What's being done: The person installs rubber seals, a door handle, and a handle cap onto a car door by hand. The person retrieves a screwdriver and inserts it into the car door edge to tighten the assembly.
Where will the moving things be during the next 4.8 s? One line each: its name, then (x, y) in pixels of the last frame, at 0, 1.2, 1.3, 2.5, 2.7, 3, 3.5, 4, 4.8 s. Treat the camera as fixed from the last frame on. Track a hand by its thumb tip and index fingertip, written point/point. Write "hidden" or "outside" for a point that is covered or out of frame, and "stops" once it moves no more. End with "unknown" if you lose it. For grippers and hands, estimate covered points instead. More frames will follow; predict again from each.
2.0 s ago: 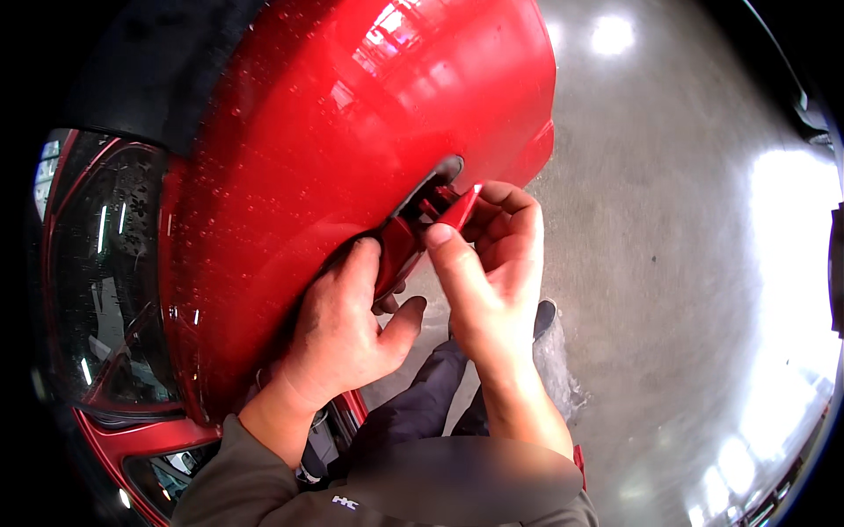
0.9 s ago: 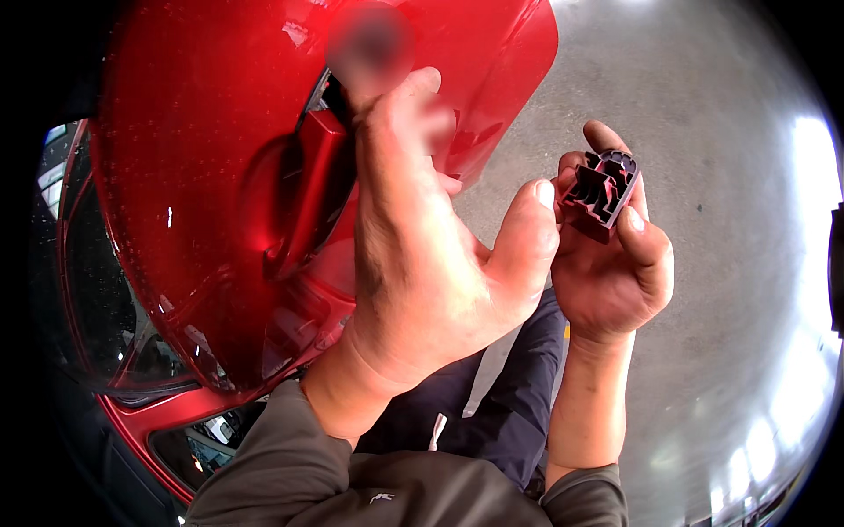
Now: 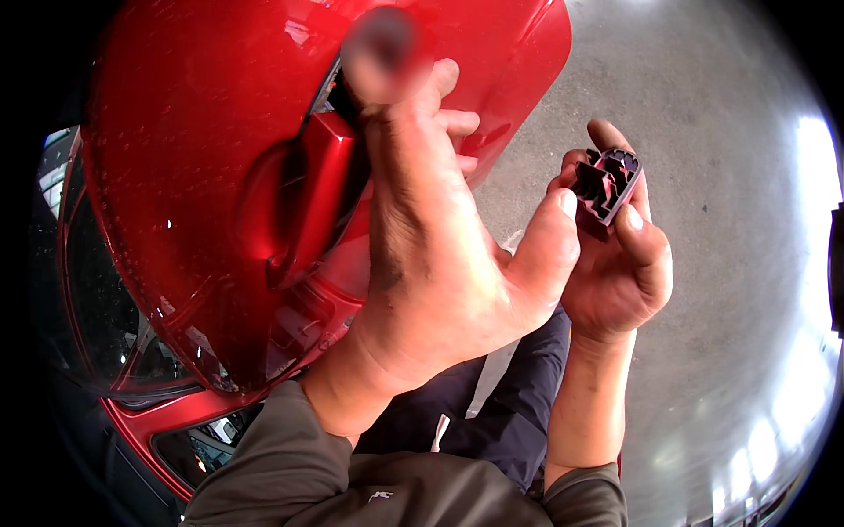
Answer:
small red door handle cap: (605, 188) (502, 134) (508, 137) (481, 94) (451, 91) (443, 83) (429, 86) (434, 81) (440, 76)
left hand: (538, 195)/(456, 64) (381, 261)/(327, 159) (382, 259)/(330, 155) (395, 241)/(328, 146) (387, 245)/(319, 148) (392, 250)/(326, 147) (397, 247)/(333, 150) (401, 246)/(347, 154) (398, 246)/(357, 161)
right hand: (639, 216)/(598, 128) (550, 118)/(501, 56) (535, 116)/(499, 56) (492, 76)/(493, 55) (466, 78)/(478, 52) (445, 75)/(469, 47) (416, 74)/(463, 51) (417, 72)/(466, 56) (413, 88)/(465, 66)

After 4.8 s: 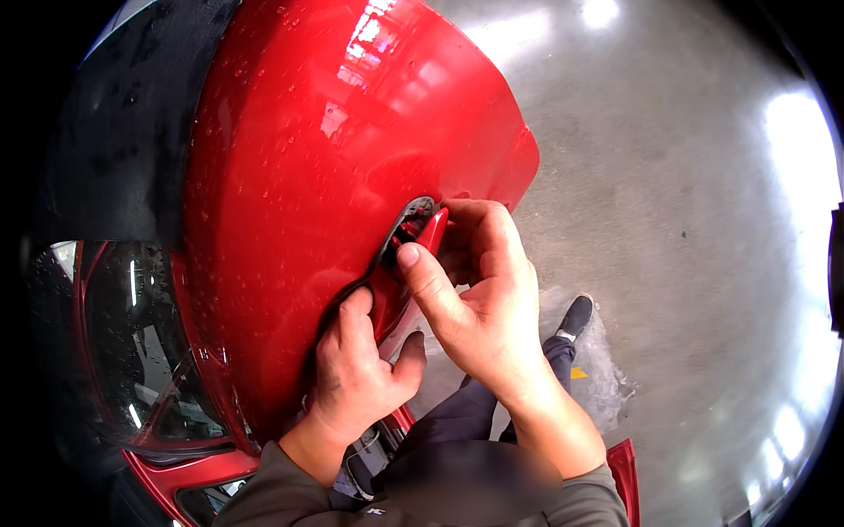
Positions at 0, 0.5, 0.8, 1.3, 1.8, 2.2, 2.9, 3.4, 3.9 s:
small red door handle cap: (425, 235) (423, 232) (429, 233) (437, 234) (437, 232) (452, 233) (431, 236) stops
left hand: (408, 338)/(374, 285) (407, 340)/(372, 285) (418, 337)/(381, 283) (428, 321)/(397, 294) (433, 316)/(400, 282) (450, 313)/(404, 288) (445, 266)/(403, 285) (449, 262)/(406, 272) (450, 275)/(410, 288)
right hand: (409, 251)/(440, 219) (403, 251)/(441, 221) (404, 250)/(445, 232) (414, 241)/(432, 239) (419, 228)/(434, 239) (449, 226)/(483, 213) (451, 246)/(519, 39) (455, 233)/(510, 41) (466, 220)/(505, 60)

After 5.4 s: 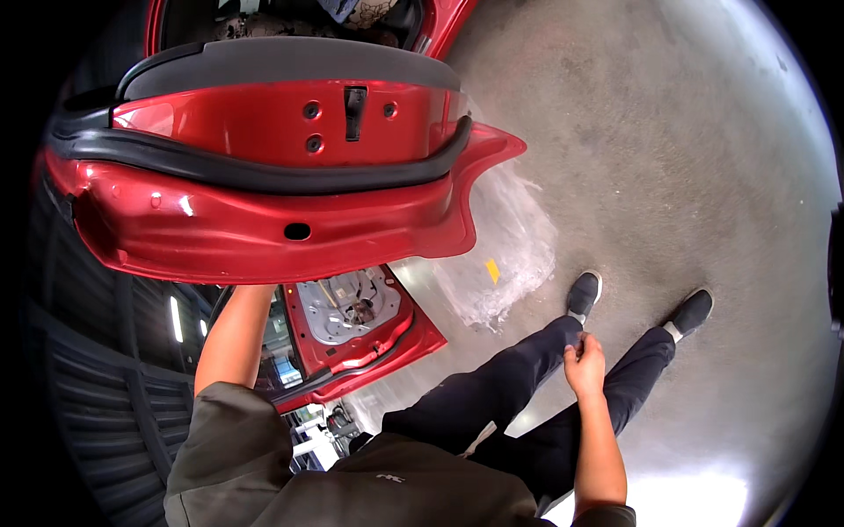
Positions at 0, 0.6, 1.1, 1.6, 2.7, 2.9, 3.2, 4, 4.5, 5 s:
right hand: (571, 349)/(581, 338) (567, 345)/(574, 337) (577, 346)/(585, 337) (665, 374)/(673, 365) (698, 475)/(695, 475) (731, 475)/(730, 474) (769, 461)/(768, 459) unknown

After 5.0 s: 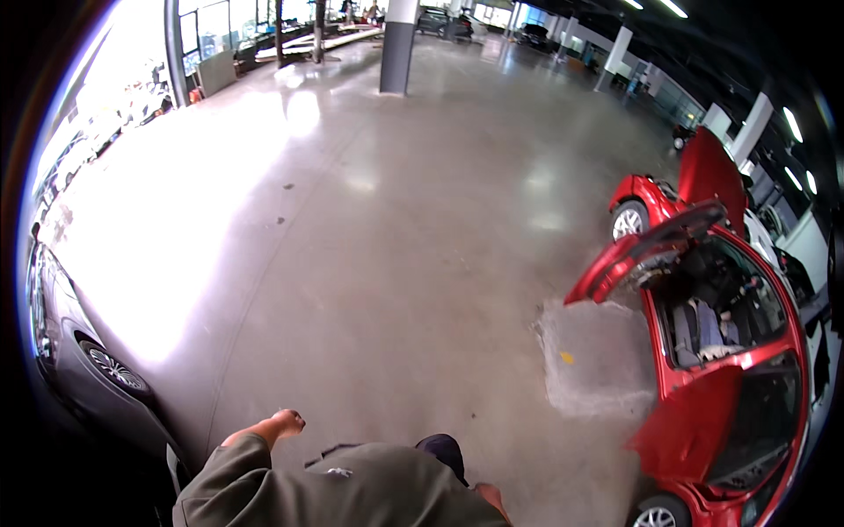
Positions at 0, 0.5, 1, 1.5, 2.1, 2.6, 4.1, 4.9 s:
left hand: (288, 429)/(292, 425) (303, 354)/(306, 359) (289, 272)/(286, 280) (294, 171)/(295, 176) (300, 132)/(300, 137) (306, 102)/(306, 105) (323, 68)/(322, 71) (338, 54)/(337, 56)
right hand: (476, 483)/(472, 484) (476, 339)/(478, 344) (407, 217)/(408, 221) (398, 173)/(399, 175) (382, 124)/(383, 126) (370, 103)/(370, 104) (365, 55)/(365, 57) (373, 48)/(373, 49)

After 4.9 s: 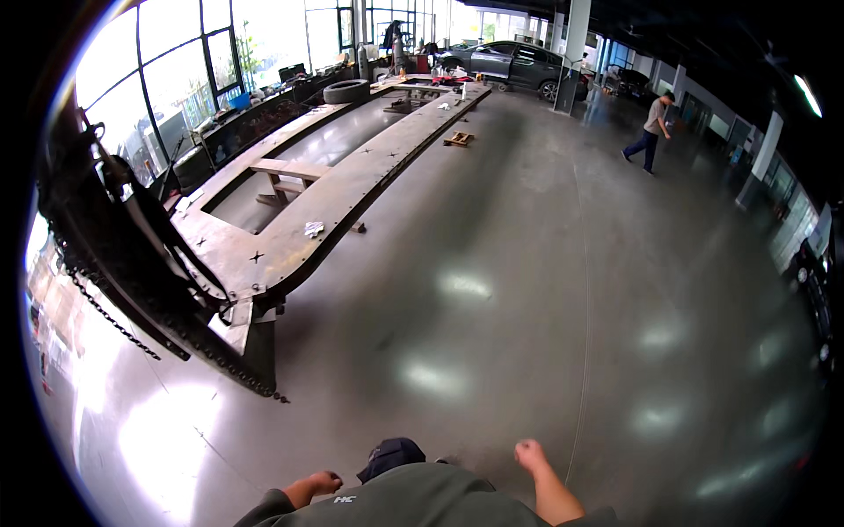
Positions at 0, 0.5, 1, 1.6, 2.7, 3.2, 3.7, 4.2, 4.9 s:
left hand: (341, 480)/(341, 482) (382, 311)/(378, 316) (424, 236)/(421, 244) (442, 159)/(440, 164) (467, 119)/(466, 121) (484, 107)/(484, 109) (488, 104)/(486, 106) (497, 83)/(496, 85) (500, 90)/(499, 92)
right hand: (517, 450)/(516, 454) (530, 358)/(529, 362) (537, 248)/(537, 251) (527, 188)/(528, 190) (526, 131)/(525, 133) (532, 124)/(531, 126) (537, 109)/(536, 110) (529, 109)/(528, 110) (528, 89)/(528, 89)

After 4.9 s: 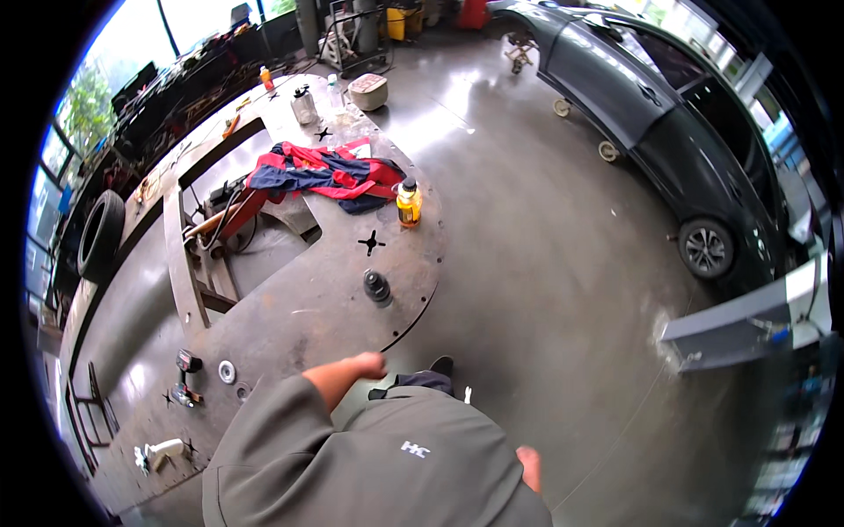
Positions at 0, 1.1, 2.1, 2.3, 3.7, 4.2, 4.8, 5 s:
left hand: (385, 375)/(378, 373) (470, 195)/(460, 203) (462, 87)/(460, 93) (449, 64)/(447, 69) (428, 10)/(427, 13) (435, 13)/(435, 16) outside outside
right hand: (521, 449)/(519, 451) (587, 174)/(585, 175) (537, 67)/(536, 68) (529, 74)/(530, 78) (478, 9)/(479, 12) (479, 5)/(480, 7) outside outside

